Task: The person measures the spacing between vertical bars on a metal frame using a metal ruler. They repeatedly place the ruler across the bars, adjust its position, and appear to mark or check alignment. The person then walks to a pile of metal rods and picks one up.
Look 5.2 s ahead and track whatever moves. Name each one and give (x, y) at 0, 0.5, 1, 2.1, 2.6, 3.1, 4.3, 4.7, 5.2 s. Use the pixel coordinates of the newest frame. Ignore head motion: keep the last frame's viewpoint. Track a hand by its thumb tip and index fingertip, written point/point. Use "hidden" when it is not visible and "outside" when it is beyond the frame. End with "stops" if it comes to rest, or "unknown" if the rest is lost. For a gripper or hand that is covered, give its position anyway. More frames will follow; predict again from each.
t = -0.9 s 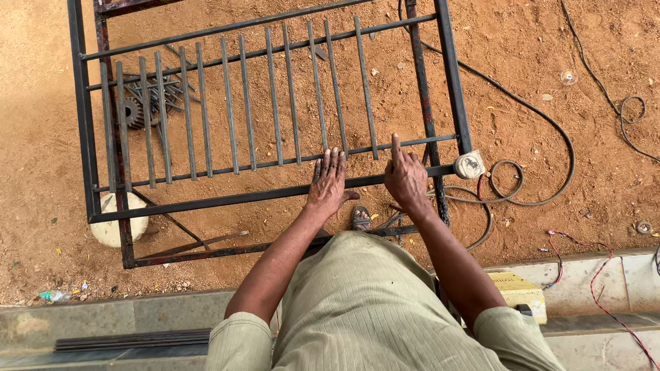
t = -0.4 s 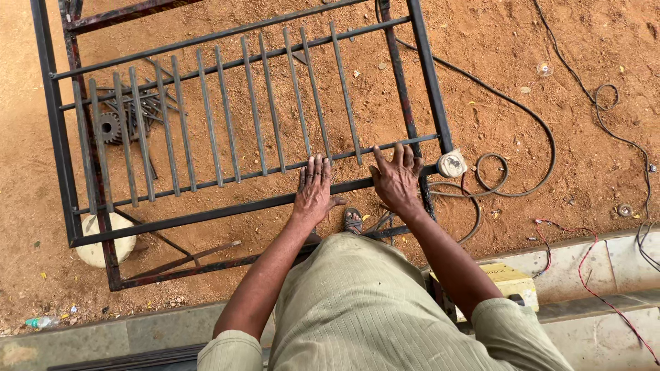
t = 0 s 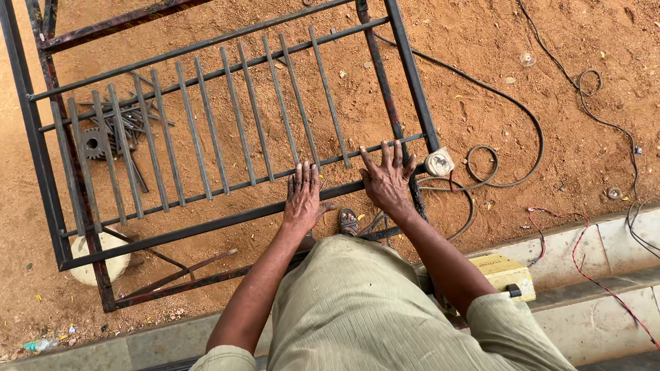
left hand: (338, 208)/(312, 166) (336, 214)/(311, 173) (331, 288)/(332, 276) (362, 286)/(354, 275) (408, 259)/(394, 259) (355, 97)/(343, 101) outside outside outside
right hand: (362, 171)/(362, 150) (363, 180)/(374, 149) (397, 257)/(438, 244) (569, 314)/(581, 304) (534, 197)/(536, 185) (478, 90)/(478, 92) outside outside outside

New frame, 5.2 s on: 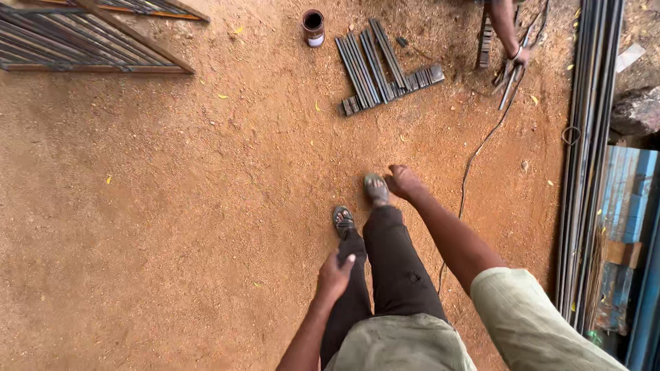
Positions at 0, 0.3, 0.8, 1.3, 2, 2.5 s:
bunch of short grey metal rods: (357, 70) (357, 70) (341, 186) (347, 210) (268, 310) (321, 167)
left hand: (352, 260)/(337, 252) (387, 329)/(354, 300) (370, 364)/(348, 335) outside/(333, 352) (293, 264)/(302, 262) (292, 178)/(311, 180)
right hand: (385, 175)/(391, 168) (344, 206)/(357, 197) (345, 192)/(352, 180) (356, 224)/(359, 226) (298, 320)/(301, 310) (331, 287)/(328, 268)

